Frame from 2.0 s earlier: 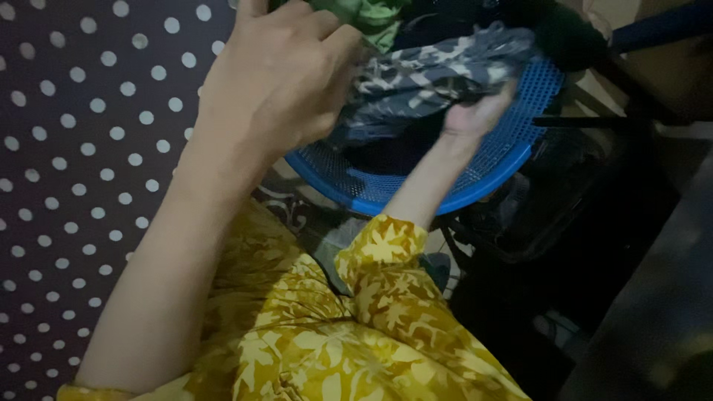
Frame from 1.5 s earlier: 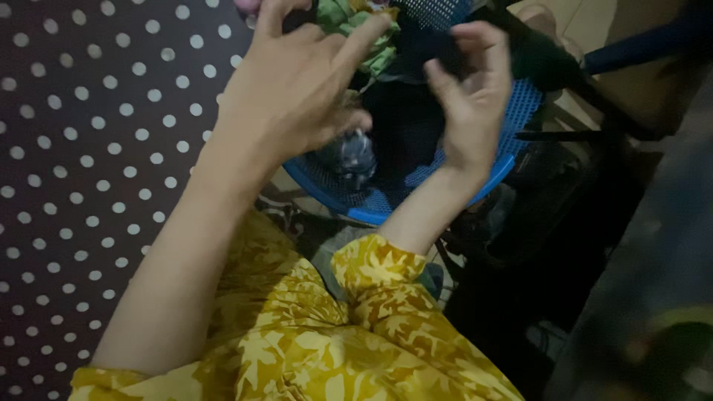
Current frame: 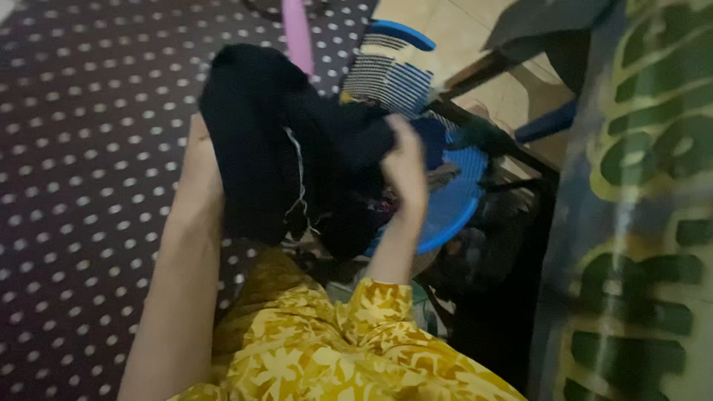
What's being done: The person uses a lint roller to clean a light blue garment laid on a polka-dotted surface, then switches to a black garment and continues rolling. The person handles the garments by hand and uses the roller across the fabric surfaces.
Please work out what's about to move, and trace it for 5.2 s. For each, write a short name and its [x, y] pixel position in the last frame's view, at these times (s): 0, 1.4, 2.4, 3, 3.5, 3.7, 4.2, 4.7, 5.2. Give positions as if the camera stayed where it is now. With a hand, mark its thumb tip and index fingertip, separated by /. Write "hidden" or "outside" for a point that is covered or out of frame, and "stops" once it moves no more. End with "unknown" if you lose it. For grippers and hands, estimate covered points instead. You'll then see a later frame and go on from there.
black garment with white stitching: [295, 145] outside [87, 240] [24, 211] outside [62, 179] [81, 196] [152, 194] [108, 234]
pink lint roller: [296, 31] [296, 31] [296, 31] [296, 31] [296, 31] [296, 31] [296, 31] [296, 31] outside
left hand: [205, 113]/[228, 110] outside [177, 345]/[148, 307] outside outside [113, 379]/[115, 352] [84, 289]/[33, 269] [146, 329]/[132, 317] [82, 344]/[54, 328]
right hand: [392, 152]/[391, 116] [269, 84]/[257, 73] [287, 166]/[227, 158] [142, 64]/[82, 45] outside outside [235, 97]/[227, 73] [345, 83]/[355, 66] [357, 66]/[363, 22]

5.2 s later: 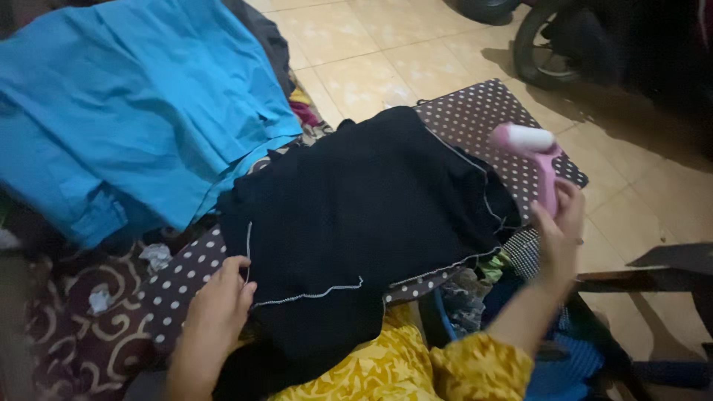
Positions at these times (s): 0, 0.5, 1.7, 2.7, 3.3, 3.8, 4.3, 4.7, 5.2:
black garment with white stitching: [356, 228] [345, 213] stops
pink lint roller: [537, 158] [296, 261] [384, 245] [462, 254] [376, 178] [372, 146] [462, 244] [386, 141] [479, 241]
left hand: [253, 286]/[244, 264] [231, 314]/[221, 292] [259, 271]/[233, 239] [286, 266]/[254, 225] [354, 257]/[326, 222] stops
right hand: [530, 209]/[550, 185] [356, 268]/[347, 253] [432, 259]/[423, 244] [492, 277]/[487, 251] [398, 202]/[400, 182] [386, 167]/[393, 148] [485, 263]/[488, 242] [397, 170]/[406, 142] [502, 261]/[503, 237]

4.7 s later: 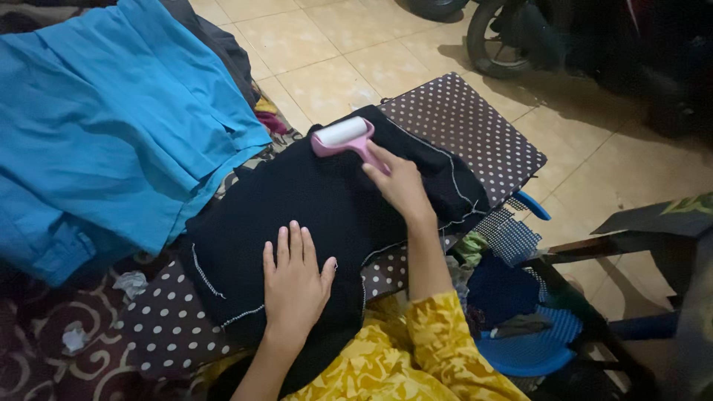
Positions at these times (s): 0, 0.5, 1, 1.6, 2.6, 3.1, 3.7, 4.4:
black garment with white stitching: [329, 212] [329, 212] [329, 212] [329, 212] [329, 212] [329, 212] [329, 212] [305, 224]
pink lint roller: [352, 143] [447, 229] [399, 181] [393, 146] [370, 244] [212, 283] [397, 197] [374, 193]
left hand: [332, 260]/[303, 229] [332, 259]/[303, 227] [290, 264]/[259, 229] [260, 267]/[228, 237] [150, 285]/[163, 259] [136, 288]/[147, 266] [200, 349]/[228, 298] [211, 327]/[215, 316]
right hand: [366, 169]/[372, 142] [470, 246]/[470, 223] [424, 208]/[422, 182] [409, 178]/[415, 153] [414, 254]/[397, 227] [260, 286]/[236, 264] [429, 220]/[429, 198] [286, 394]/[266, 374]

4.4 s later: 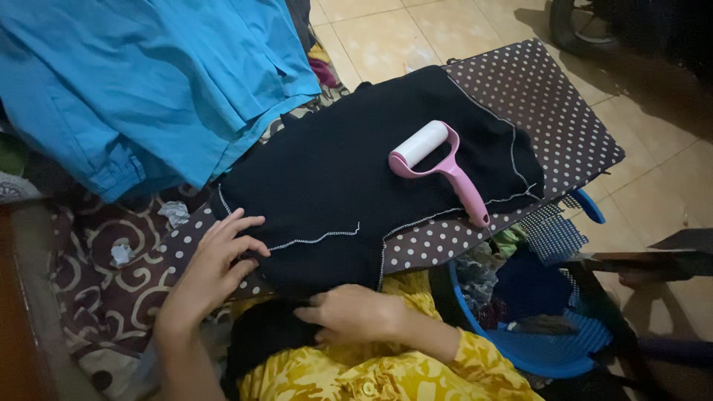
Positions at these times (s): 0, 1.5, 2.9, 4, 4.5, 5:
black garment with white stitching: [362, 184] [364, 173] [364, 173] [364, 173] [364, 173] [377, 175]
pink lint roller: [440, 164] [439, 167] [339, 216] [411, 226] [358, 180] [474, 188]
left hand: [257, 266]/[262, 257] [277, 271]/[265, 260] [270, 270]/[253, 253] [339, 242]/[317, 202] [358, 261]/[319, 211] [375, 279]/[382, 270]
right hand: [319, 343]/[302, 321] [446, 199]/[452, 181] [372, 238]/[357, 219] [432, 246]/[418, 223] [381, 202]/[371, 180] [495, 223]/[492, 191]

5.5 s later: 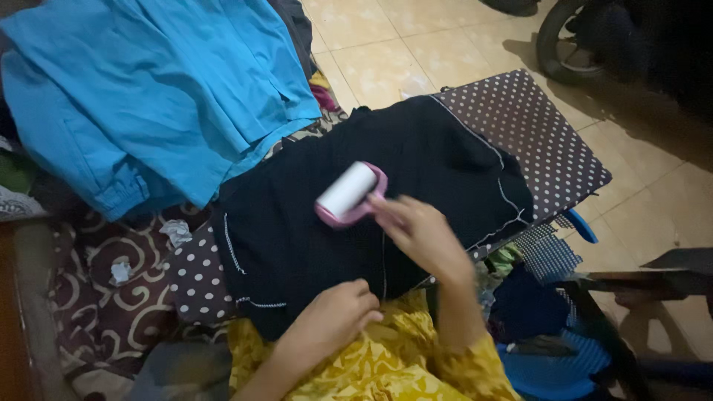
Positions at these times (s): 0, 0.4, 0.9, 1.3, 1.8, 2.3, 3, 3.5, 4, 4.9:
black garment with white stitching: [356, 223] [360, 195] [376, 212] stops
pink lint roller: [360, 198] [381, 214] [338, 149] [413, 225] [372, 170] [372, 156] [385, 177] [422, 204] [400, 201] [430, 228]
left hand: [377, 320]/[372, 314] [372, 286]/[367, 280] [354, 252]/[325, 216] [356, 251]/[324, 215] [353, 250]/[319, 214] [352, 249]/[318, 213] [370, 248]/[390, 219] [387, 209]/[398, 198] [347, 229]/[319, 192] [342, 230]/[314, 197]
right hand: [378, 222]/[368, 197] [396, 235]/[386, 211] [351, 172]/[348, 150] [426, 244]/[421, 220] [383, 193]/[380, 169] [381, 185]/[382, 160] [399, 204]/[398, 177] [433, 231]/[432, 205] [414, 227]/[412, 203] [444, 246]/[440, 227]

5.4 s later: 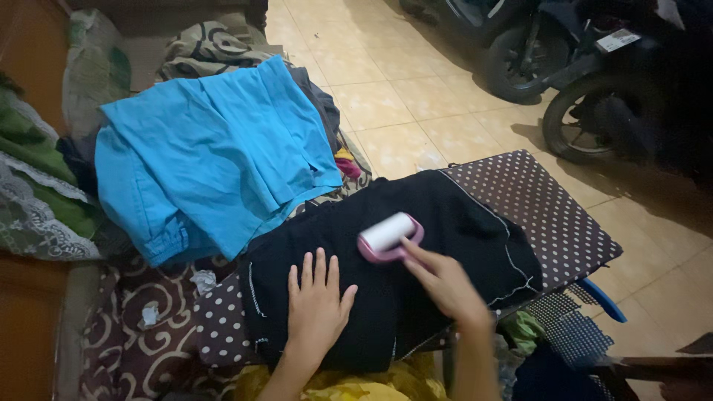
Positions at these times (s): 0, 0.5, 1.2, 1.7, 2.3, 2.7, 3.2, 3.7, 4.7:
black garment with white stitching: [379, 267] [379, 267] [378, 258] [377, 258] [369, 278] [369, 277] [373, 276] stops
pink lint roller: [396, 242] [389, 224] [466, 270] [435, 235] [408, 215] [472, 297] [422, 233] [421, 234] [429, 247]
left hand: [353, 286]/[332, 257] [353, 287]/[333, 267] [294, 278]/[299, 272] [379, 336]/[377, 298] [337, 355]/[347, 346] [353, 400]/[355, 394] [324, 386]/[326, 380] [337, 366]/[344, 356] [351, 389]/[359, 385]
right hand: [408, 263]/[406, 241] [399, 242]/[399, 223] [477, 286]/[480, 271] [449, 252]/[453, 240] [418, 237]/[423, 219] [486, 313]/[485, 297] [430, 255]/[432, 236] [443, 254]/[443, 233] [526, 286]/[543, 272]

